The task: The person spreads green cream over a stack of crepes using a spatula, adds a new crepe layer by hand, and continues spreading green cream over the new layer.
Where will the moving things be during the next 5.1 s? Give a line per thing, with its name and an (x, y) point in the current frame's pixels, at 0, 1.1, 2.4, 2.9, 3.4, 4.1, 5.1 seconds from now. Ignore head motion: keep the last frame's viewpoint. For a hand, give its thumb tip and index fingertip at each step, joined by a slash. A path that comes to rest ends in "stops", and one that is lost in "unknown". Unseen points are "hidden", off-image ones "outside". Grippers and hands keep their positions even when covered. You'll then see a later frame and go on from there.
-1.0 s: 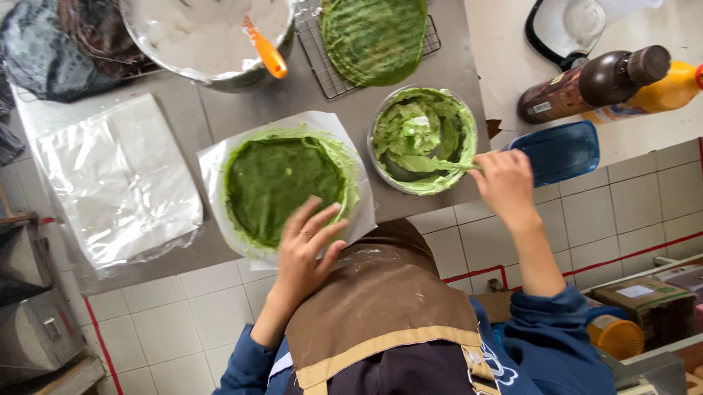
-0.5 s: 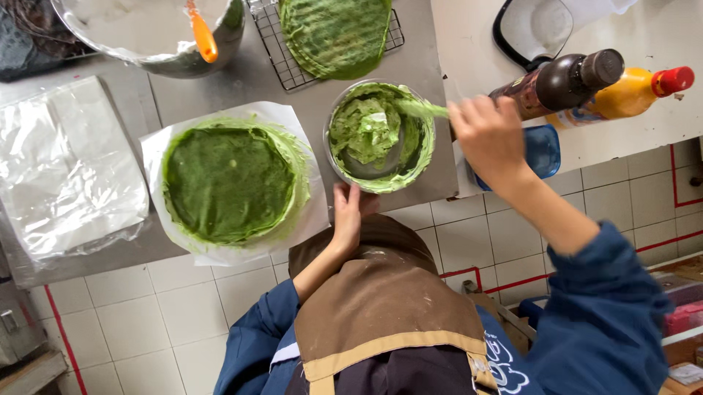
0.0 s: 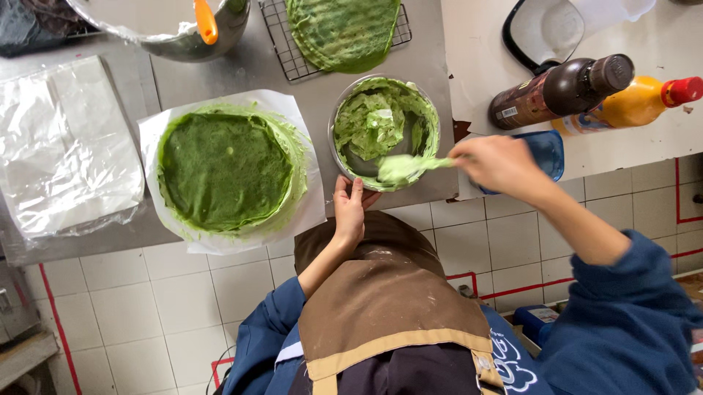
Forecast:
green silicone spatula: (431, 163) (430, 178) (388, 170) (315, 151) (358, 92) (418, 142) (418, 142)
offset spatula with light blue handle: hidden hidden outside outside outside outside (282, 98)
green crepe cake on white parchment: (228, 171) (228, 171) (228, 171) (228, 171) (228, 171) (231, 156) (233, 157)
left hand: (357, 178)/(360, 183) (362, 189)/(366, 193) (362, 190)/(366, 185) (341, 238)/(348, 238) (225, 256)/(239, 253) (165, 216)/(196, 200) (154, 205)/(202, 179)
right hand: (459, 164)/(455, 158) (461, 185)/(443, 180) (400, 184)/(389, 168) (345, 164)/(338, 156) (402, 99)/(398, 90) outside (355, 117)/(346, 98)

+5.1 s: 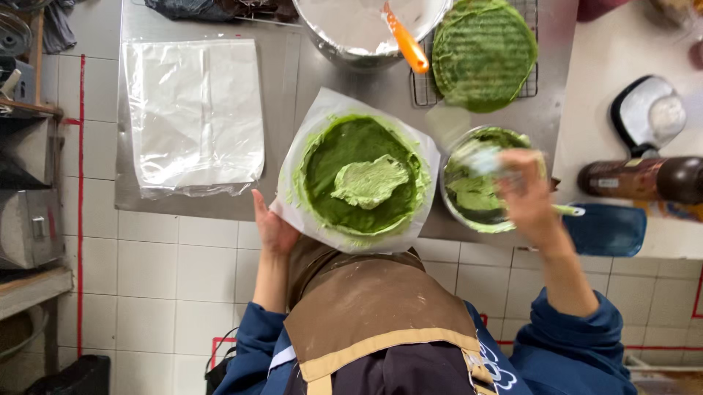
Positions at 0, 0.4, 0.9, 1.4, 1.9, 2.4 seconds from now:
offset spatula with light blue handle: (472, 154) (391, 198) (375, 201) (358, 220) (368, 191) (364, 191)
green crepe cake on white parchment: (360, 174) (354, 174) (346, 175) (347, 180) stops
left hand: (253, 189)/(297, 176) (246, 191)/(294, 178) (242, 187)/(289, 176) (241, 179)/(293, 169) (243, 168)/(295, 160) (245, 157)/(296, 151)
right hand: (499, 178)/(501, 162) (409, 208)/(414, 204) (406, 206)/(410, 207) (386, 231)/(386, 222) (395, 194)/(403, 194) (388, 204)/(393, 204)

